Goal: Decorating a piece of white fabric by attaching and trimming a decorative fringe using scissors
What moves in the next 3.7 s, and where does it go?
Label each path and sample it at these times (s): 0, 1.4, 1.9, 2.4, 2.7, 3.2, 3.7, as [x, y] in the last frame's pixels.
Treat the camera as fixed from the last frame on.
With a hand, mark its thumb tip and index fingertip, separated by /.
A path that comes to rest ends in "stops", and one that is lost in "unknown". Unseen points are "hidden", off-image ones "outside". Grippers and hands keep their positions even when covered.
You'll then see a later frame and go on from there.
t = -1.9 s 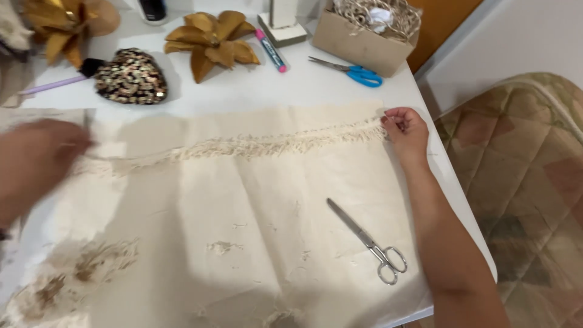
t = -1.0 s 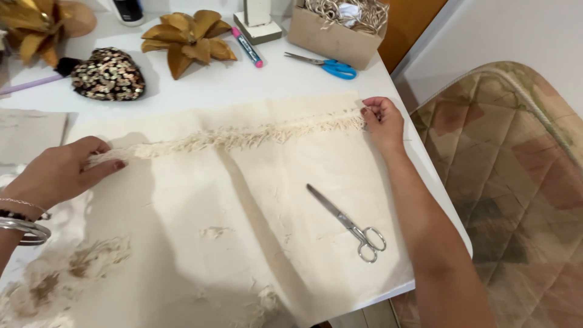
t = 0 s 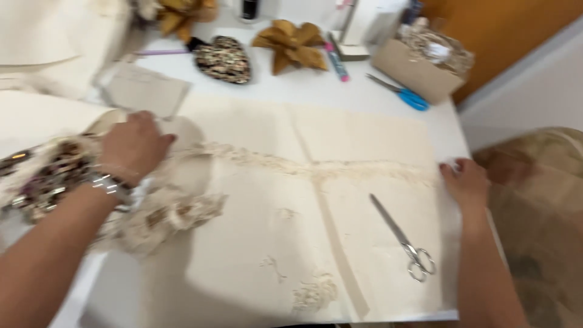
cream fringe strip: [255, 161] [274, 161] [276, 173] [278, 224] [268, 206] [265, 208] [264, 209]
left hand: [175, 137]/[147, 126] [236, 154]/[226, 144] [206, 186]/[214, 176] unknown
right hand: [444, 163]/[453, 163] [407, 172]/[414, 170] [431, 152]/[434, 148] [425, 140]/[427, 132] [413, 116]/[416, 114] stops

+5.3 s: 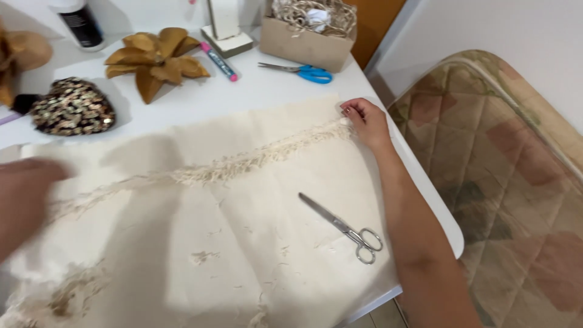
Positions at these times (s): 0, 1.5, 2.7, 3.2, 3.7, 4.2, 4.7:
cream fringe strip: [187, 176] [146, 179] [178, 173] [184, 168] stops
left hand: [49, 174]/[70, 176] [249, 162]/[246, 168] [290, 164]/[295, 151] [309, 171]/[312, 161] [301, 146]/[311, 144] [297, 148]/[313, 144] [296, 144]/[310, 146]
right hand: [347, 108]/[343, 106] [377, 101]/[381, 95] [356, 121]/[356, 112] [332, 145]/[326, 146] [339, 144]/[332, 146] [332, 153]/[317, 154] [341, 148]/[335, 157]

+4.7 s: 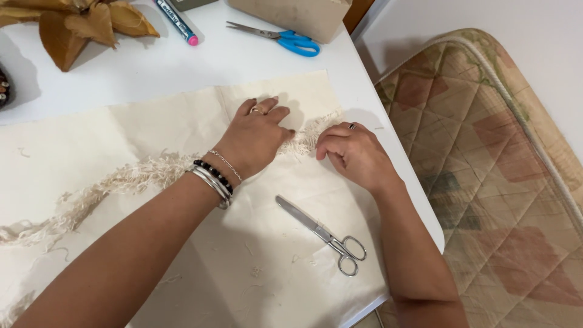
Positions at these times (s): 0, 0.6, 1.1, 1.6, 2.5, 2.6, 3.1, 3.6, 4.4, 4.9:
cream fringe strip: [123, 179] [123, 178] [123, 180] [124, 178] [137, 178] stops
silver metal scissors: [327, 237] [327, 237] [327, 237] [327, 237] [338, 232] [337, 231] [365, 195] [380, 151] [356, 144] [352, 147]
left hand: [275, 138]/[292, 141] [285, 139]/[303, 136] [281, 140]/[301, 134] [280, 141]/[300, 134] [291, 228]/[296, 229] [318, 273]/[336, 280] outside [345, 213]/[317, 168] [341, 209]/[317, 164] [341, 208]/[318, 164]
right hand: [329, 148]/[322, 158] [325, 155]/[305, 150] [332, 181]/[307, 181] [347, 177]/[318, 178] [368, 244]/[349, 224] [369, 242]/[353, 224] [386, 229]/[381, 206] [398, 173]/[413, 160] [385, 162]/[390, 146] [379, 167]/[384, 147]

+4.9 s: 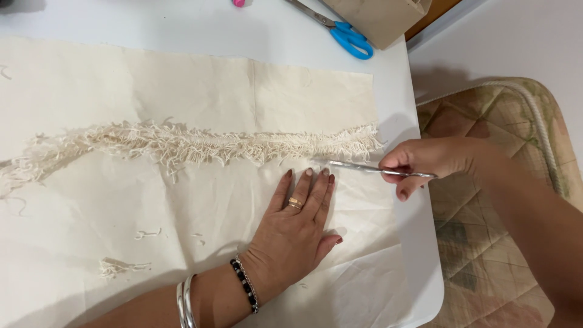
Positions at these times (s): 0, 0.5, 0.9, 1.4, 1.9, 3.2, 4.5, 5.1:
cream fringe strip: [137, 141] [137, 141] [137, 141] [101, 137] [47, 129] [35, 141] [86, 144] [87, 139]
silver metal scissors: [373, 169] [401, 197] [381, 230] [364, 237] stops
left hand: [343, 236]/[333, 180] [333, 236]/[334, 202] [280, 268]/[279, 276] [39, 191]/[25, 150] outside outside [12, 170]/[15, 159] [35, 176]/[48, 169]
right hand: [396, 200]/[409, 181] [418, 236]/[429, 222] [387, 277]/[399, 253] [166, 164]/[145, 154] [102, 150]/[90, 128] [93, 157]/[45, 152] [92, 130]/[72, 117] [117, 144]/[78, 139]

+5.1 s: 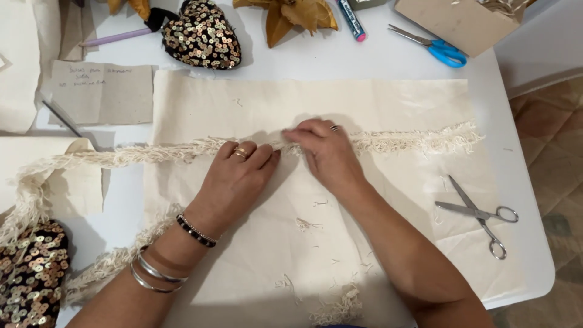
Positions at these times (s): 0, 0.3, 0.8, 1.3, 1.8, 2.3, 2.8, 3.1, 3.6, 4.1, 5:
cream fringe strip: [264, 142] [264, 142] [284, 142] [288, 143] [287, 145] [291, 146] [293, 146] [277, 142] [274, 141] [278, 141] [284, 143]
left hand: [267, 162]/[273, 157] [265, 159]/[272, 155] [278, 142]/[271, 138] [281, 143]/[277, 139] [279, 144]/[281, 139] [280, 147]/[285, 144] [282, 152]/[284, 154] [285, 170]/[292, 163] [289, 163]/[301, 147] [291, 165]/[301, 151] [290, 163]/[296, 154]
right hand: [307, 141]/[288, 138] [311, 143]/[292, 138] [304, 145]/[305, 136] [305, 148]/[305, 142] [299, 167]/[301, 162] [303, 169]/[316, 168] [307, 170]/[312, 166] [310, 144]/[304, 143] [318, 161]/[315, 159] [313, 150]/[310, 141] [327, 147]/[332, 144]

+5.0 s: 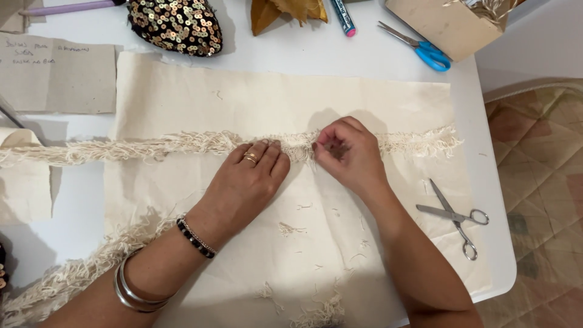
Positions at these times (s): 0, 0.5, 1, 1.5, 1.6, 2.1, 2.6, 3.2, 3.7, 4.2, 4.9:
cream fringe strip: [269, 142] [279, 140] [295, 145] [296, 147] [297, 147] [305, 146] [309, 147] [307, 150] [309, 146] [309, 147] [308, 141]
left hand: [276, 164]/[282, 155] [281, 165]/[292, 154] [275, 152]/[290, 138] [286, 139]/[285, 135] [289, 140]/[288, 135] [297, 140]/[296, 138] [302, 145]/[305, 139] [303, 137]/[299, 149] [304, 135]/[299, 147] [305, 134]/[301, 145] [309, 155]/[307, 141]
right hand: [314, 148]/[320, 145] [316, 162]/[320, 161] [311, 161]/[311, 159] [310, 154]/[311, 153] [314, 157]/[312, 158] [319, 147]/[318, 138] [328, 139]/[325, 137] [318, 144]/[323, 143] [331, 145]/[338, 147] [318, 165]/[327, 167] [323, 135]/[327, 141]

